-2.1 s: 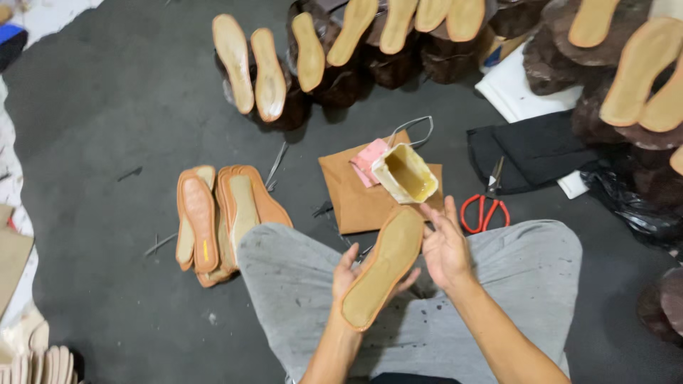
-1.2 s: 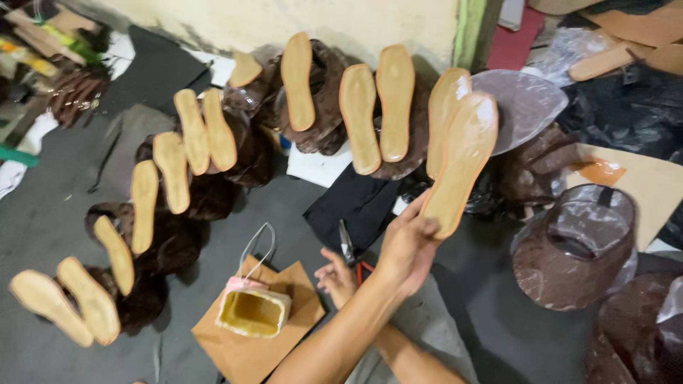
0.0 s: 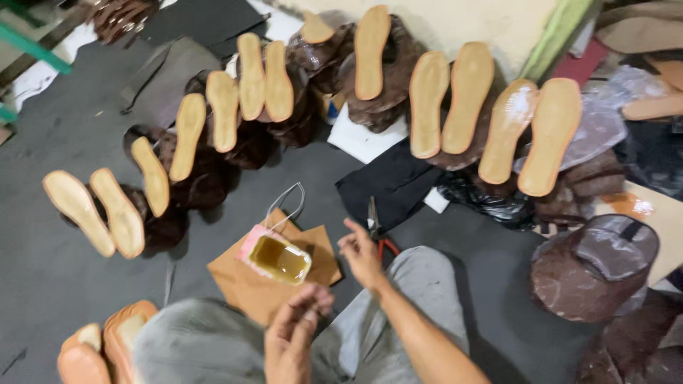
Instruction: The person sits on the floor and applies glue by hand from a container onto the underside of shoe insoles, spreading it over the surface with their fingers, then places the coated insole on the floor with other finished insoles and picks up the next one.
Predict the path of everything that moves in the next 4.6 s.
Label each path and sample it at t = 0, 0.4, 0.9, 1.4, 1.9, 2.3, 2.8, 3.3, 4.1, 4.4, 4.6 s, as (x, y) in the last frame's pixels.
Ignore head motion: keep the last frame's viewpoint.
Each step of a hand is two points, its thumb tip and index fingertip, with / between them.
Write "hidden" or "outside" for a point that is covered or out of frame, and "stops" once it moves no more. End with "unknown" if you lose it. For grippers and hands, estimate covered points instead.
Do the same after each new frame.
tan insole with orange edging: (128, 333) (128, 333) (163, 341) (110, 364) (173, 355) (217, 352) (244, 329) (254, 303) (278, 308) (291, 320) (265, 326)
left hand: (310, 314)/(311, 288) outside/(60, 374) (189, 368)/(149, 365) outside/(104, 379) outside/(126, 338) outside/(192, 327) (187, 350)/(203, 304) (167, 337)/(207, 280) (227, 330)/(242, 288) (236, 326)/(258, 298) (186, 328)/(228, 292)
right hand: (338, 235)/(342, 211) (358, 234)/(356, 210) (358, 220)/(359, 198) (354, 224)/(357, 202) (355, 231)/(355, 206) (289, 274)/(290, 246) (275, 283)/(286, 277) outside/(220, 365) outside outside (277, 358)/(237, 279)

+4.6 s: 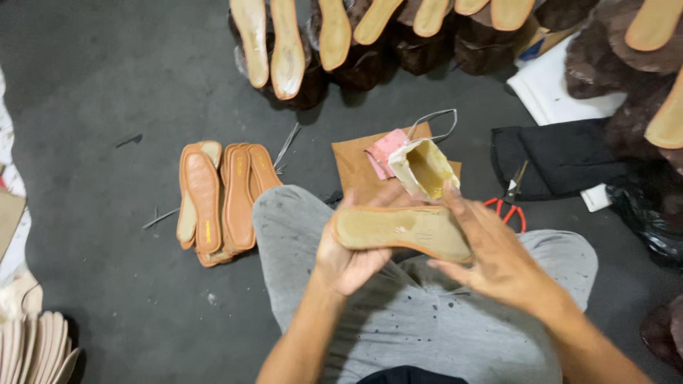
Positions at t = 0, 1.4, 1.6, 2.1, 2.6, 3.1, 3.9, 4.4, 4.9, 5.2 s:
tan insole with orange edging: (403, 230) (383, 243) (375, 236) (363, 246) (394, 220) (400, 216) (373, 210) (367, 193) (380, 204) (383, 214)
left hand: (352, 193)/(402, 182) (327, 201)/(389, 162) (325, 196)/(373, 164) (342, 233)/(357, 200) (341, 202)/(392, 175) (343, 197)/(402, 175) (332, 228)/(376, 181) (330, 211)/(360, 159) (345, 214)/(372, 160) (353, 221)/(376, 173)
right hand: (428, 266)/(446, 174) (425, 236)/(374, 226) (409, 270)/(356, 262) (419, 193)/(431, 181) (404, 289)/(379, 239) (395, 302)/(370, 244) (440, 229)/(406, 205) (415, 249)/(377, 234) (432, 225)/(386, 205) (411, 251)/(371, 258)

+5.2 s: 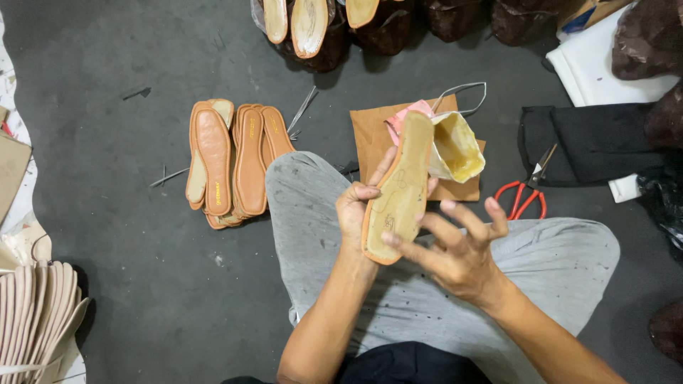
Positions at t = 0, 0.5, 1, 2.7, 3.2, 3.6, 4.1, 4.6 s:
tan insole with orange edging: (400, 189) (379, 163) (380, 165) (630, 246) outside outside stops
tan insole with orange edging: (251, 161) (251, 161) (251, 161) hidden hidden hidden (356, 175) (354, 198)
left hand: (370, 193)/(399, 145) (348, 180)/(365, 127) (352, 190)/(368, 122) unknown
right hand: (429, 229)/(387, 233) (436, 222)/(397, 214) (436, 224)/(387, 211) outside outside outside (465, 183)/(478, 158) (459, 165)/(468, 167)

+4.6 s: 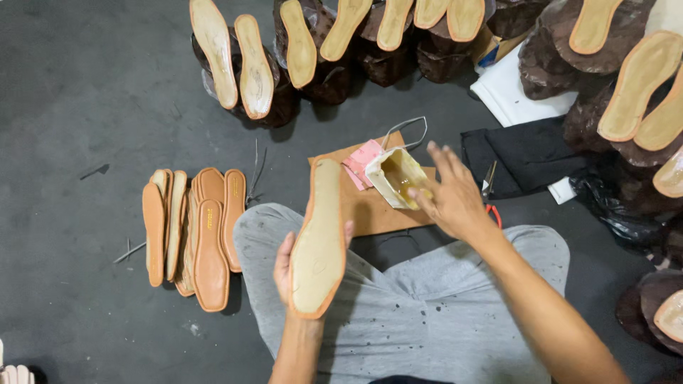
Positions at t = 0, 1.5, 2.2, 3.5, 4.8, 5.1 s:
tan insole with orange edging: (318, 239) (387, 235) (359, 217) (367, 275) (365, 241) (362, 237)
left hand: (289, 236)/(319, 207) (365, 223)/(397, 189) (308, 216)/(347, 189) (304, 239)/(365, 209) (314, 229)/(363, 200) (304, 227)/(362, 195)
right hand: (409, 193)/(419, 193) (378, 328)/(351, 285) (389, 273)/(418, 192) (385, 228)/(345, 221) (414, 289)/(371, 248) (376, 350)/(353, 269)

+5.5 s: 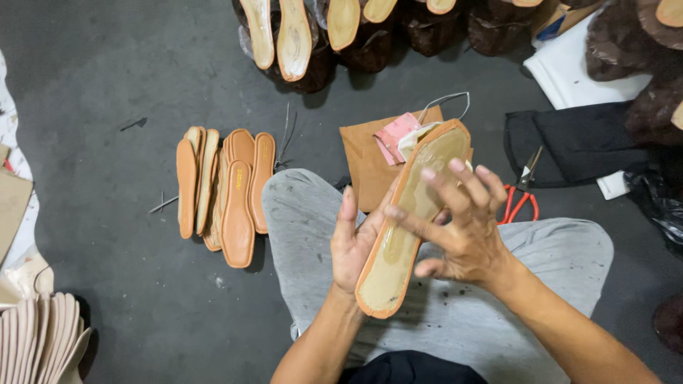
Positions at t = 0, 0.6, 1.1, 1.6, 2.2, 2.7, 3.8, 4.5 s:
tan insole with orange edging: (411, 219) (408, 209) (414, 228) (370, 223) (395, 267) (381, 248) (366, 231) (387, 216)
left hand: (343, 193)/(417, 175) (372, 202)/(407, 164) (388, 214)/(421, 192) (336, 190)/(361, 144) (384, 241)/(398, 178) (323, 202)/(381, 160) (350, 207)/(365, 157) (360, 200)/(359, 144)
right hand: (414, 275)/(391, 212) (401, 316)/(372, 263) (406, 333)/(380, 300) (398, 271)/(431, 179) (436, 182)/(409, 146) (427, 206)/(376, 205) (410, 245)/(367, 242) (424, 222)/(470, 156)

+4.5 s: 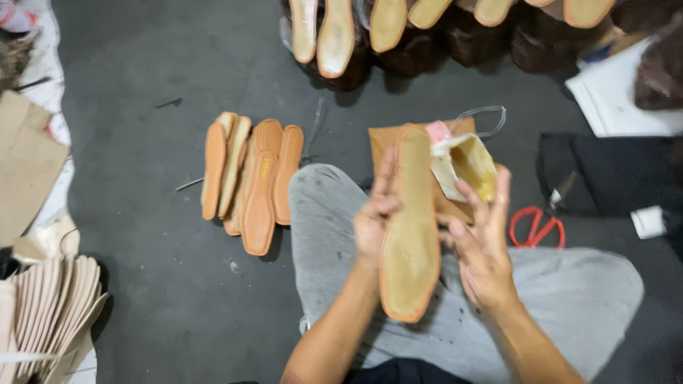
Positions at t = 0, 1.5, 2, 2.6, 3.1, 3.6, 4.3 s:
tan insole with orange edging: (410, 224) outside outside outside hidden hidden hidden
tan insole with orange edging: (259, 203) hidden hidden (309, 187) (347, 222) (427, 202) (444, 208)
right hand: (451, 234)/(507, 173) outside outside (522, 223)/(557, 179) (453, 191)/(473, 187) (485, 282)/(439, 229) (443, 289)/(430, 215)

